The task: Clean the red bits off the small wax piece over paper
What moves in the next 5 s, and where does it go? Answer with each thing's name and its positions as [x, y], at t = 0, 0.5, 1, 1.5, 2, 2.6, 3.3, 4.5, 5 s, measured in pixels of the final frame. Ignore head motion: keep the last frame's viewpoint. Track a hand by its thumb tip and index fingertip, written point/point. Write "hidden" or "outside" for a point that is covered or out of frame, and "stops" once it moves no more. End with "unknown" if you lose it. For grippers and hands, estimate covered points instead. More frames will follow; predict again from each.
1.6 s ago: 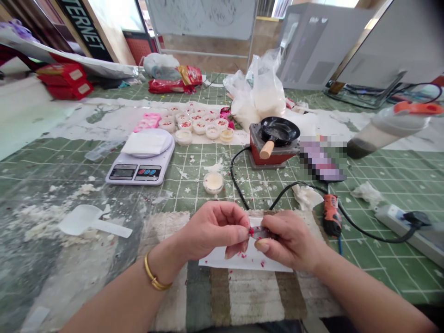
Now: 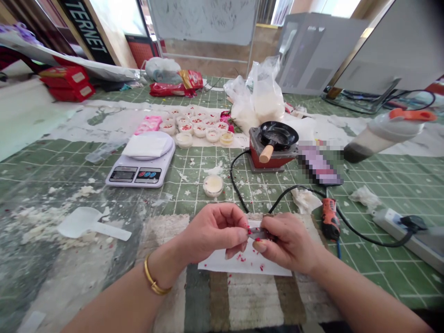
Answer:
small metal snips: [260, 235] [261, 235] [263, 235] [261, 237] [265, 235] [262, 235] [263, 236] [264, 232] [263, 226]
left hand: [251, 234]/[245, 231] [251, 234]/[244, 232] [251, 236]/[245, 234] [249, 237]/[246, 234] [250, 235]/[245, 234] [249, 234]/[247, 233] [250, 233]/[246, 234] [250, 234]/[245, 233] [253, 235]/[250, 240]
right hand: [254, 244]/[276, 245] [255, 247]/[274, 244] [256, 243]/[277, 244] [255, 247]/[274, 246] [257, 245]/[276, 246] [256, 242]/[276, 247] [256, 245]/[276, 248] [258, 241]/[279, 244] [260, 234]/[274, 229]

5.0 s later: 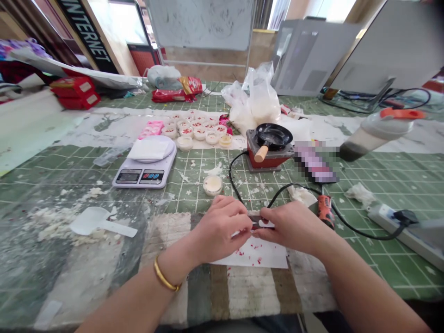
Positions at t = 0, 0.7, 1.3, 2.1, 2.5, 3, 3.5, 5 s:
white paper sheet: [248, 250] [248, 250] [248, 250] [247, 247] [240, 240] [206, 178] [207, 173] [242, 248]
small metal snips: [260, 222] [268, 230] [304, 229] hidden hidden hidden hidden hidden
left hand: [249, 230]/[247, 234] [263, 240]/[258, 227] [229, 226]/[237, 226] [220, 237]/[212, 246] [213, 235]/[208, 243] [189, 178]/[181, 183] [192, 183]/[195, 186] [201, 238]/[201, 224]
right hand: [257, 229]/[270, 225] [274, 245]/[280, 237] [301, 237]/[307, 228] [279, 237]/[276, 228] [274, 226]/[270, 204] [236, 169]/[228, 167] [232, 183]/[223, 179] [282, 241]/[275, 241]

